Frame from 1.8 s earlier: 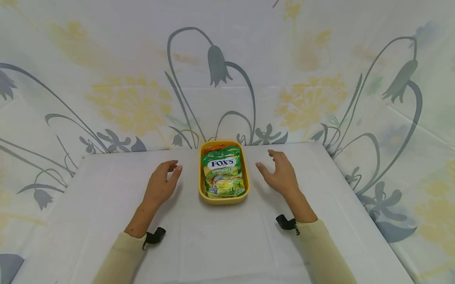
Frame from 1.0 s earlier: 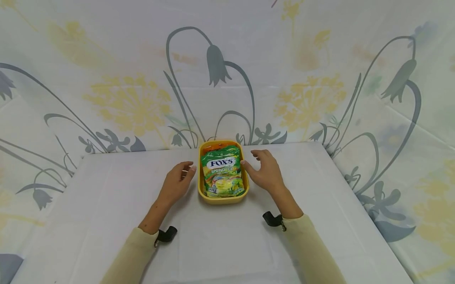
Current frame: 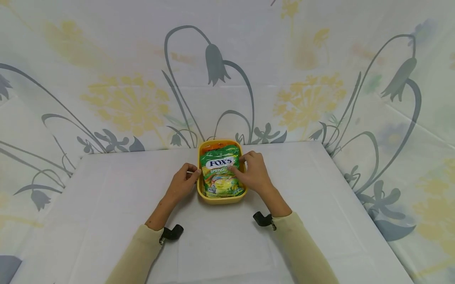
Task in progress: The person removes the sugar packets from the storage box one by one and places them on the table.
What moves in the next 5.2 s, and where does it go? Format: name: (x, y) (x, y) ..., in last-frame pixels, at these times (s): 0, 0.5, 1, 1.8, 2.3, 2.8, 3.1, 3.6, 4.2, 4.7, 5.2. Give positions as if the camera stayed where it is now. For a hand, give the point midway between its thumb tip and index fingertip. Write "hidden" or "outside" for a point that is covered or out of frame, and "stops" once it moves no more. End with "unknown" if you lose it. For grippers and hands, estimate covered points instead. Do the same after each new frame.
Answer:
green Fox's candy packet: (222, 171) (220, 171) (220, 171) (219, 172) (220, 170) (230, 163) (237, 160) (247, 154) (257, 151) (261, 152) (261, 157)
right hand: (236, 166) (233, 164) (231, 165) (231, 166) (235, 165) (244, 157) (251, 152) (262, 148) (273, 145) (279, 146) (278, 151)

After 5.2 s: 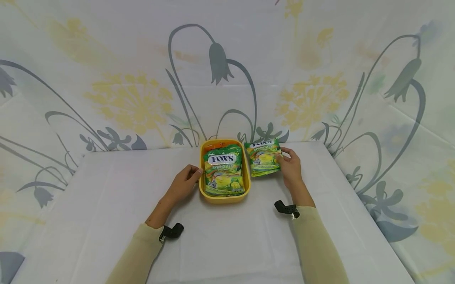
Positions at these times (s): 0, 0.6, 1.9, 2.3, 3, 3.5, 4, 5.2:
right hand: (280, 150) (275, 153) (268, 151) (258, 151) (245, 153) (239, 156) (243, 151) (234, 162)

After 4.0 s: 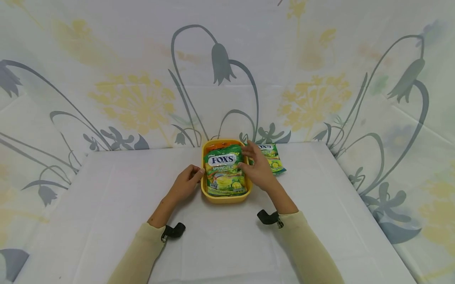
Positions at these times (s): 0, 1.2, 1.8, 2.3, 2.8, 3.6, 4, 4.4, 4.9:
green Fox's candy packet: (226, 170) (225, 170) (225, 170) (225, 168) (232, 161) (247, 152) (254, 150) (260, 148) (267, 147)
right hand: (244, 152) (236, 162) (236, 163) (237, 161) (245, 154) (262, 147) (269, 145) (276, 144) (285, 143)

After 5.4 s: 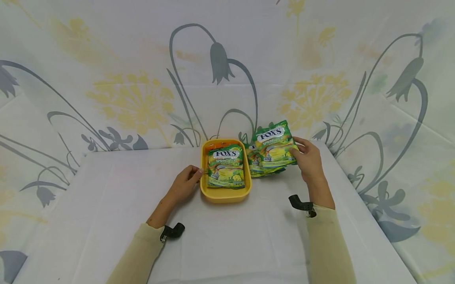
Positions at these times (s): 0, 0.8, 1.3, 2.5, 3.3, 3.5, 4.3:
green Fox's candy packet: (275, 147) (292, 147) (297, 151) (300, 155) stops
right hand: (293, 142) (310, 144) (318, 148) (316, 155) (302, 147) (295, 145) (269, 144)

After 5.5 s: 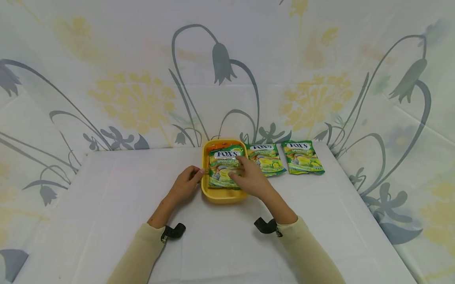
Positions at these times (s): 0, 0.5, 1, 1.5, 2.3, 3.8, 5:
green Fox's candy packet: (227, 167) (226, 167) (223, 169) (223, 169) (224, 171) (233, 165) (260, 177)
right hand: (235, 164) (232, 167) (231, 167) (233, 166) (234, 166) (250, 162) (274, 170)

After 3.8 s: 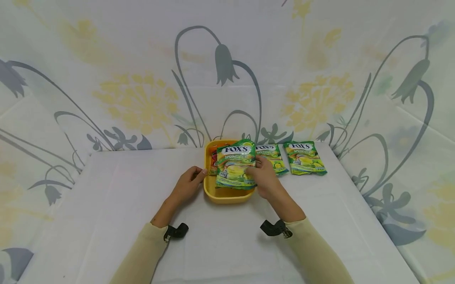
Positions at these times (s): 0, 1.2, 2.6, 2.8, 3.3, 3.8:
green Fox's candy packet: (235, 165) (262, 178) (276, 196) stops
right hand: (252, 162) (276, 171) (289, 191) stops

